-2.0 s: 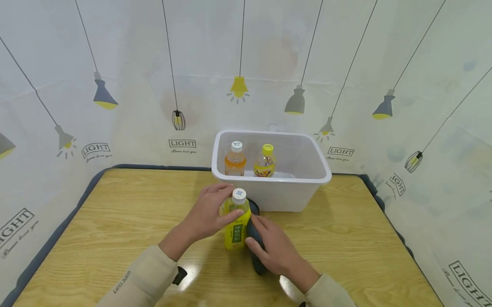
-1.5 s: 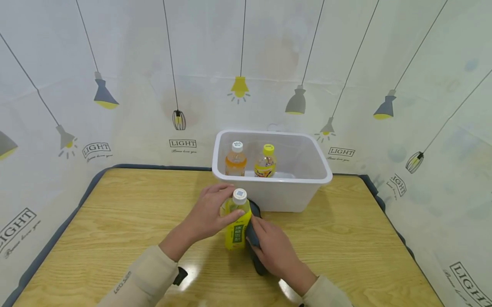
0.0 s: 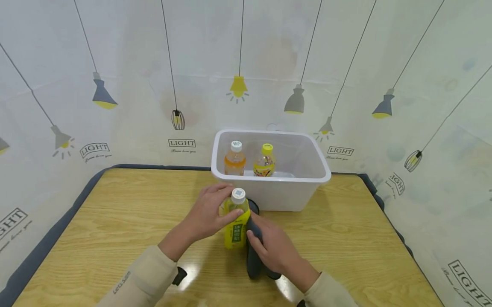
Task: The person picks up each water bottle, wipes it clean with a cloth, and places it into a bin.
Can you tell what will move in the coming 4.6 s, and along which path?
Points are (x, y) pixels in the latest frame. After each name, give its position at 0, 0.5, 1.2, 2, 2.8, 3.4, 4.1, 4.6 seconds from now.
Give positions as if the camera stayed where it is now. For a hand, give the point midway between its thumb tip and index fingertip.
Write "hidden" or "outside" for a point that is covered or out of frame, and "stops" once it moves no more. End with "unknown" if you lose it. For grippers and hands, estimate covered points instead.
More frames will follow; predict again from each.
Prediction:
dark gray cleaning cloth: (255, 240) (255, 242) (268, 239) (257, 235) (265, 240) (259, 239) (255, 232) (256, 229)
right hand: (248, 216) (247, 224) (247, 229) (254, 203) (248, 228) (249, 225) (253, 211) (253, 207)

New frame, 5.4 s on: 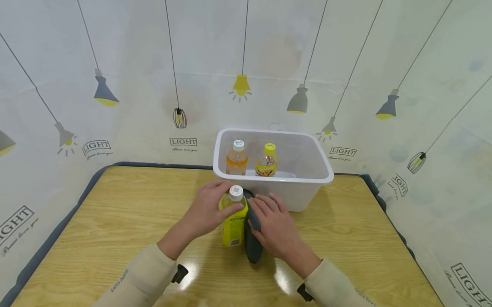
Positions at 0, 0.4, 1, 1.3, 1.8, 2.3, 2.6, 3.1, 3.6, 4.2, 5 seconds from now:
dark gray cleaning cloth: (254, 229) (252, 234) (267, 233) (267, 234) (256, 233) (253, 230) (253, 234) (266, 234) (266, 234) (255, 224) (252, 233)
right hand: (251, 209) (249, 221) (245, 228) (245, 228) (249, 207) (248, 208) (246, 216) (244, 227) (244, 226) (249, 198) (247, 218)

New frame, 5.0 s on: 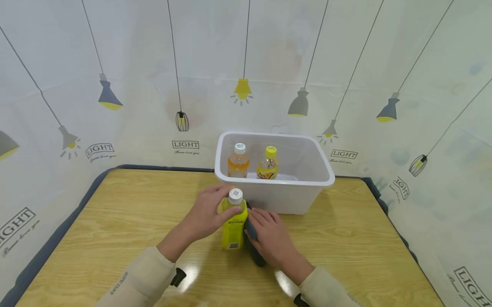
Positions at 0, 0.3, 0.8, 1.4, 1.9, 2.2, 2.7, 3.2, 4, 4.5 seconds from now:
dark gray cleaning cloth: (254, 235) (269, 234) (265, 234) (256, 231) (263, 229) (265, 227) (267, 224) (254, 225) (260, 233) (265, 235)
right hand: (248, 220) (246, 236) (241, 238) (256, 214) (264, 206) (267, 204) (268, 200) (250, 207) (248, 229) (248, 229)

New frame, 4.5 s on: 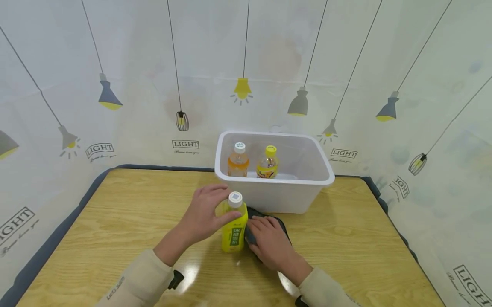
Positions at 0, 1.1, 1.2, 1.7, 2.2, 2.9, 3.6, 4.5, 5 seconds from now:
dark gray cleaning cloth: (265, 234) (260, 232) (270, 233) (257, 237) (252, 224) (270, 233) (273, 230) (363, 201) (355, 225)
right hand: (248, 228) (248, 229) (247, 233) (247, 225) (249, 212) (248, 238) (272, 207) (364, 184) (332, 222)

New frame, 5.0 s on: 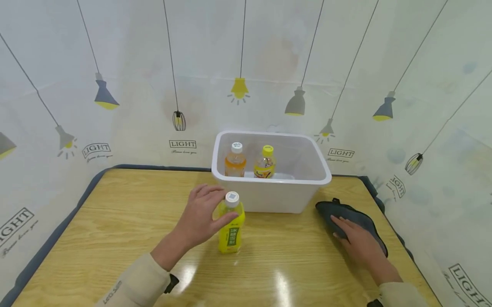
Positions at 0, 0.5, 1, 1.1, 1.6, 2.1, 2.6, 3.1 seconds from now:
yellow drink bottle with white cap and green label: (231, 224) (232, 224) (238, 219) (243, 218) (282, 193) (302, 149) (296, 156) (296, 166)
dark gray cleaning cloth: (351, 224) (348, 230) (347, 230) (347, 231) (342, 230) stops
left hand: (236, 202) (239, 201) (245, 201) (250, 199) (286, 177) (303, 131) (300, 139) (296, 154)
right hand: (329, 222) (320, 234) (321, 219) (321, 216) (327, 205) (330, 202) (329, 204) (325, 207)

